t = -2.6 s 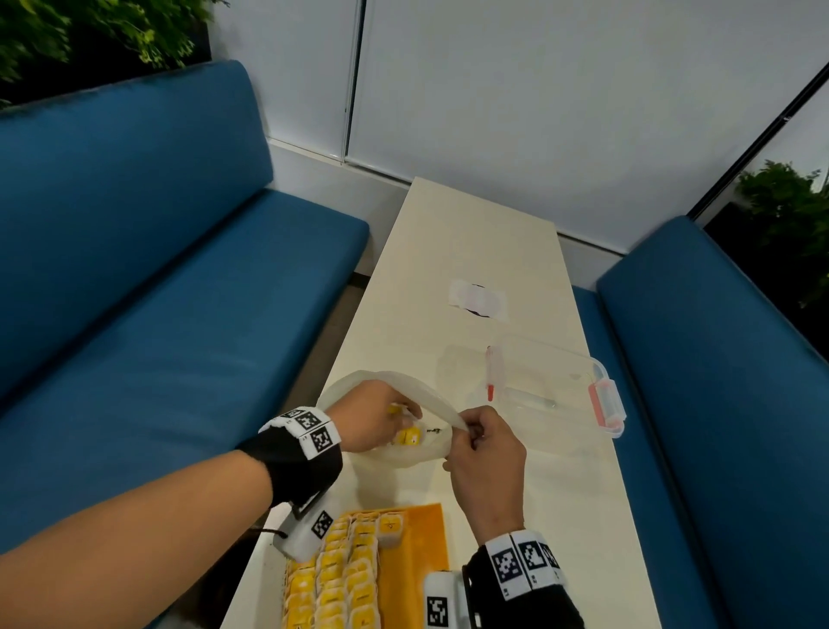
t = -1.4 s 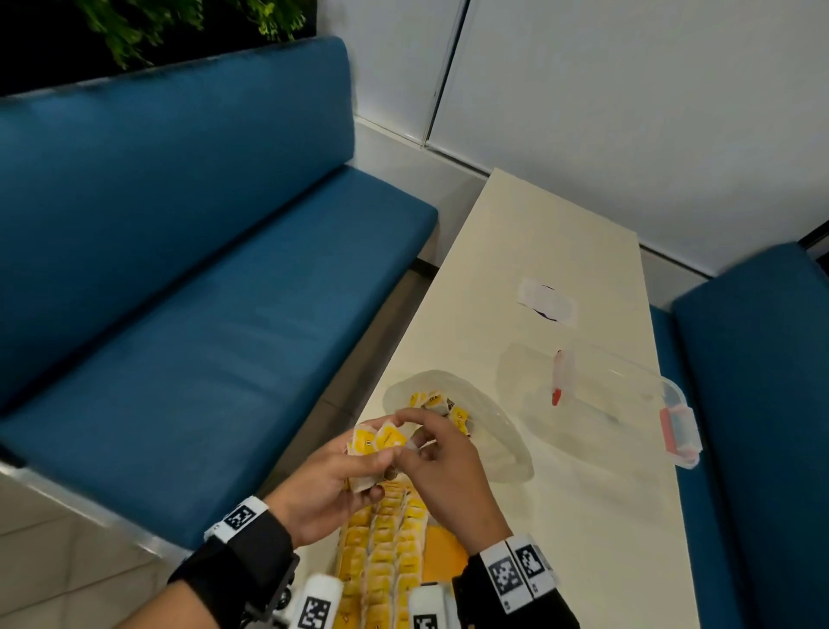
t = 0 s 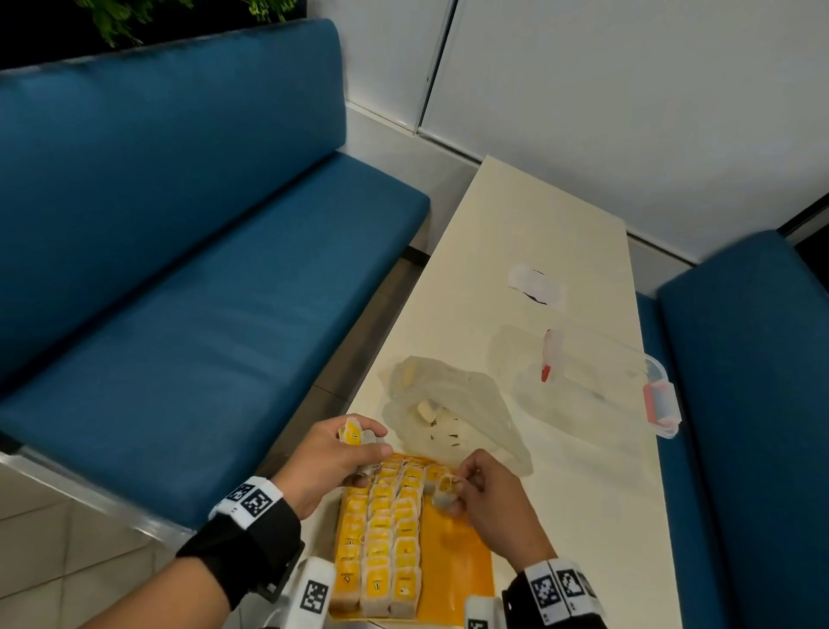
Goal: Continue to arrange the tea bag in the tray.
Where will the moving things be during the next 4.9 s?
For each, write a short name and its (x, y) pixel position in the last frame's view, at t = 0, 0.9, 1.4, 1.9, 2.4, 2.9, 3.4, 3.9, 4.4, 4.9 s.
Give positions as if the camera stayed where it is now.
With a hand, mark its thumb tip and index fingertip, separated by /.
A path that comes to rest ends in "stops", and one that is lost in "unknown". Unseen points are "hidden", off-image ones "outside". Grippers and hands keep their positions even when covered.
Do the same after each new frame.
handful of yellow-tagged tea bags: (356, 433) (372, 461) (369, 461) (354, 450) (360, 485) (359, 496) (337, 465) (366, 464) (366, 454) (371, 457)
yellow-tagged tea bag: (446, 489) (426, 499) (422, 491) (424, 493) hidden hidden hidden hidden hidden hidden
yellow-tagged tea bag: hidden hidden hidden hidden hidden (364, 476) (408, 457) (411, 469) (430, 515) (423, 496)
left hand: (391, 447)/(386, 435) (390, 467)/(387, 460) (389, 467)/(386, 460) (385, 443)/(385, 443) (354, 409)/(402, 471) (366, 413)/(408, 483) (378, 456)/(382, 447) (405, 472)/(404, 468) (388, 449)/(394, 447) (389, 453)/(397, 449)
right hand: (463, 481)/(459, 482) (437, 507)/(428, 497) (431, 484)/(424, 495) (444, 489)/(429, 489) (372, 463)/(367, 435) (368, 473)/(368, 458) (417, 454)/(425, 453) (418, 476)/(418, 475) (437, 525)/(437, 521) (439, 495)/(432, 504)

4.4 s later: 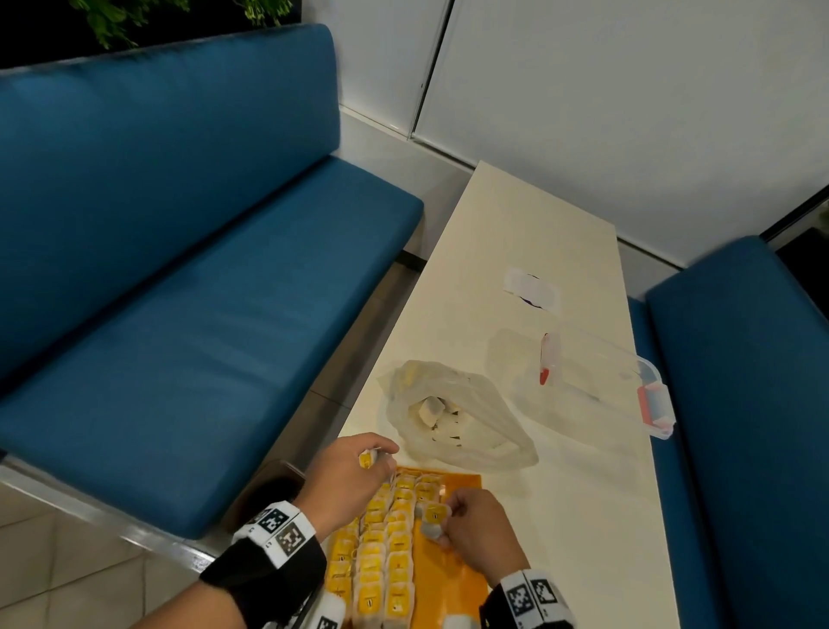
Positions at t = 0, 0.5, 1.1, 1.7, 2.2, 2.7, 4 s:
handful of yellow-tagged tea bags: (370, 459) (375, 462) (370, 454) (373, 499) (371, 494) (378, 482) (379, 464)
yellow-tagged tea bag: (434, 519) (426, 500) (425, 502) (425, 502) (425, 502) (425, 502) hidden
yellow-tagged tea bag: hidden hidden hidden (379, 486) (396, 464) (432, 447) (424, 508)
left hand: (392, 454)/(398, 451) (393, 457)/(400, 453) (390, 442)/(401, 437) (373, 421)/(413, 459) (389, 434)/(418, 466) (398, 452)/(405, 454) (398, 460)/(405, 461)
right hand: (442, 529)/(441, 525) (442, 499)/(436, 508) (440, 496)/(435, 491) (399, 481)/(388, 453) (403, 461)/(409, 460) (433, 449)/(435, 451) (432, 516)/(427, 503)

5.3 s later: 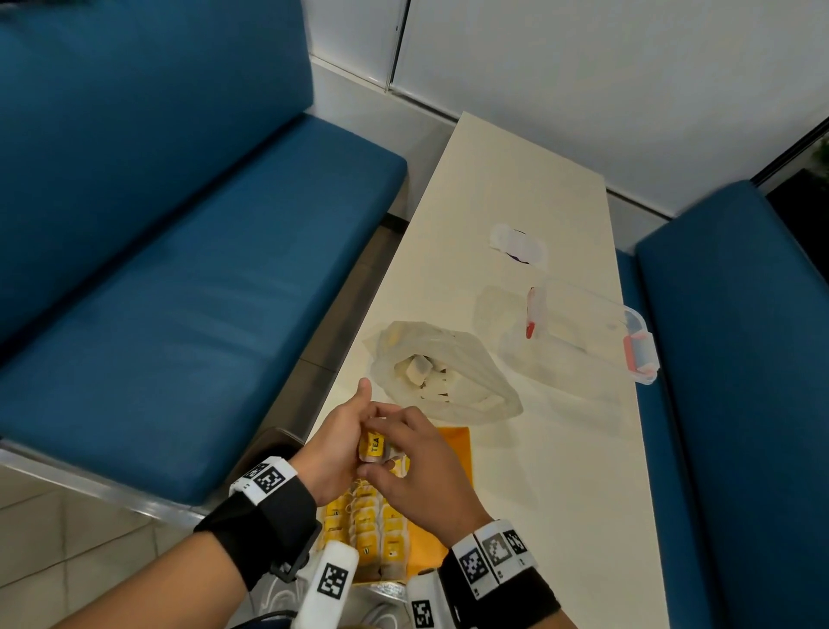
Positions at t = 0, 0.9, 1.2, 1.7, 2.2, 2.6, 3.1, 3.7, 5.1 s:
yellow-tagged tea bag: hidden hidden (385, 445) (417, 433) (431, 452) (422, 493) (414, 482) (418, 491) (418, 491)
left hand: (366, 380)/(406, 417) (367, 371)/(406, 414) (368, 378)/(407, 419) (394, 422)/(410, 419) (403, 442)/(407, 439) (383, 433)/(370, 411) (386, 432)/(368, 412) (364, 406)/(388, 429) (403, 466)/(403, 439)
right hand: (362, 464)/(359, 415) (375, 449)/(359, 427) (390, 451)/(365, 428) (412, 440)/(428, 437) (438, 452)/(445, 448) (439, 487)/(431, 483) (421, 502)/(428, 478) (421, 447)/(411, 435) (404, 472)/(406, 454)

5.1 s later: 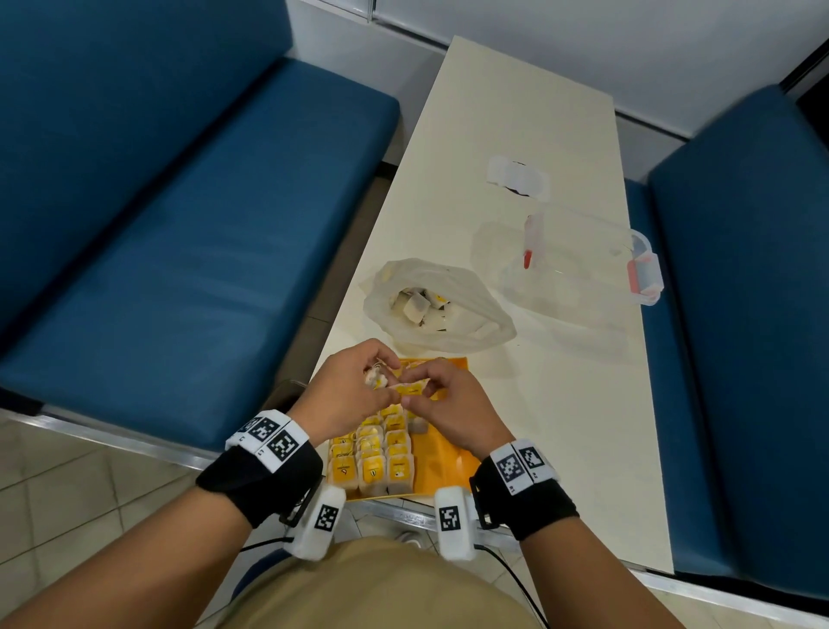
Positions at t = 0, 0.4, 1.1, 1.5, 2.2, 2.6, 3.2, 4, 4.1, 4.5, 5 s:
handful of yellow-tagged tea bags: (377, 377) (378, 384) hidden hidden hidden (371, 384) (360, 378) (363, 366) (364, 369) hidden hidden
yellow-tagged tea bag: (408, 388) (409, 383) (427, 415) (419, 429) (414, 423) (416, 420) (416, 420) (416, 420) (416, 420) hidden hidden
yellow-tagged tea bag: hidden hidden hidden hidden hidden hidden (381, 391) (407, 360) (409, 362) (424, 423) (416, 434)
left hand: (400, 392)/(398, 367) (408, 390)/(399, 392) (390, 376)/(378, 344) (389, 373)/(369, 341) (389, 364)/(372, 346) (374, 334)/(389, 347) (372, 335)/(391, 355) (397, 371)/(401, 369) (399, 370)/(404, 365) (385, 364)/(377, 343) (384, 356)/(381, 351)
right hand: (402, 398)/(402, 380) (418, 382)/(423, 379) (440, 410)/(440, 407) (432, 425)/(435, 418) (429, 421)/(428, 409) (386, 363)/(391, 358) (380, 396)/(370, 375) (407, 368)/(410, 364) (413, 368)/(414, 365) (438, 417)/(429, 413) (426, 442)/(427, 425)

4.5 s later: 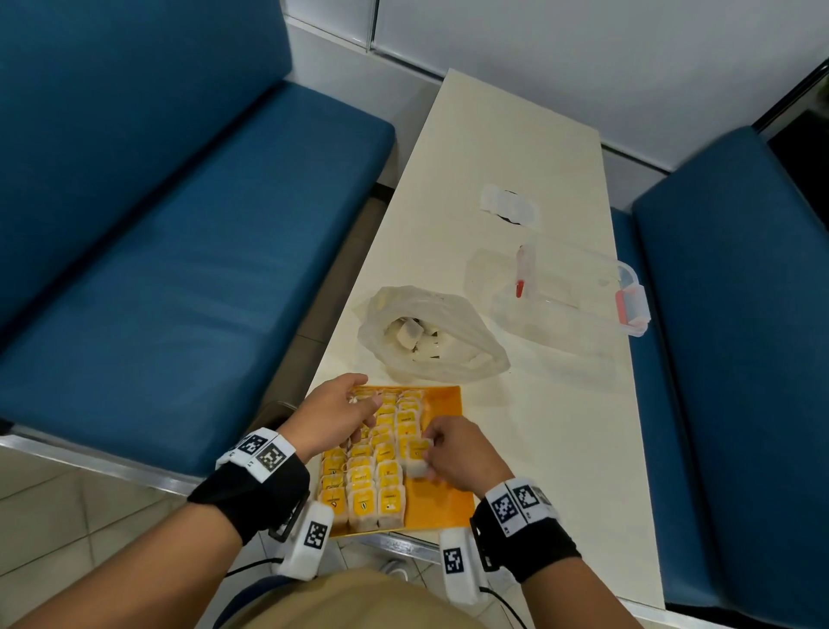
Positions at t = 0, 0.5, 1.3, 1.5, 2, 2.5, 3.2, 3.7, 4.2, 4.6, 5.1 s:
yellow-tagged tea bag: hidden hidden hidden (376, 408) (402, 388) (404, 384) (423, 460) (412, 473) (411, 464) stops
yellow-tagged tea bag: hidden hidden hidden hidden (383, 388) (368, 375) (375, 395) (370, 397) (372, 398) (375, 401) (402, 416)
left hand: (378, 393)/(370, 371) (378, 385)/(375, 379) (375, 348)/(396, 369) (378, 357)/(403, 387) (389, 398)/(393, 398) (377, 378)/(379, 386) (381, 393)/(382, 382) (379, 391)/(376, 372) (380, 398)/(378, 374) (384, 403)/(384, 384) (402, 425)/(384, 432)
right hand: (431, 447)/(422, 443) (418, 473)/(419, 455) (369, 415)/(371, 397) (386, 407)/(381, 394) (395, 391)/(391, 372) (405, 384)/(415, 382) (436, 457)/(426, 454) (422, 473)/(416, 459) (424, 462)/(418, 450) (424, 434)/(424, 418) (410, 408)/(412, 407)

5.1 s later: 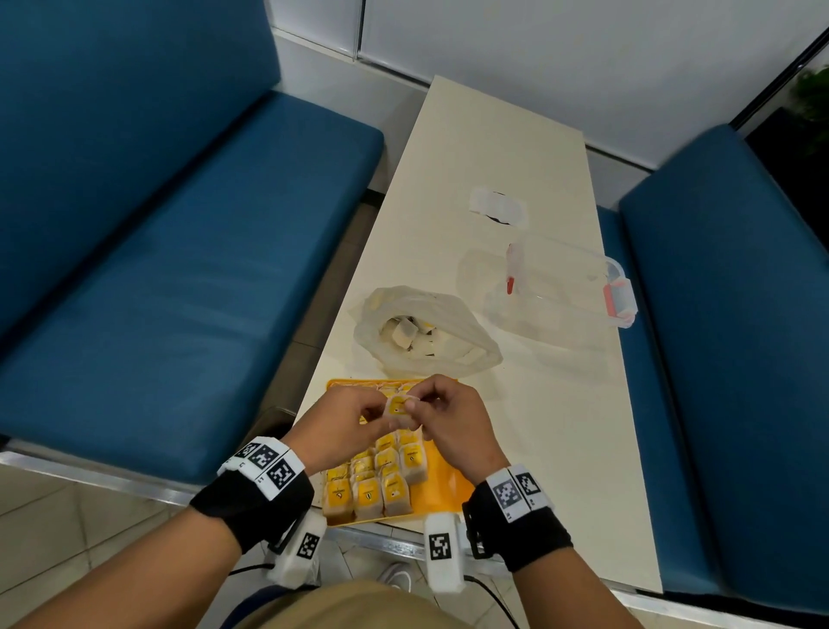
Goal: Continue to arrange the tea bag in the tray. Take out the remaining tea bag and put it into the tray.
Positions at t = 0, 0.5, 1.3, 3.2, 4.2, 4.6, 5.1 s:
translucent plastic bag: (425, 333) (425, 333) (425, 333) (405, 289) (409, 269) stops
yellow-tagged tea bag: (399, 407) (426, 452) (415, 473) (417, 466) stops
handful of yellow-tagged tea bags: (409, 333) (409, 333) (409, 333) (401, 331) (411, 316) (400, 350) (380, 362)
left hand: (400, 420)/(382, 428) (348, 388)/(346, 362) (340, 391)/(340, 368) (390, 318)/(394, 327) (404, 308)/(401, 299) (398, 350)/(394, 345) (379, 346)/(413, 337)
right hand: (407, 403)/(409, 401) (434, 442)/(431, 442) (427, 469)/(422, 455) (447, 319)/(438, 291) (460, 324)/(484, 302) (399, 362)/(403, 334) (380, 365)/(395, 352)

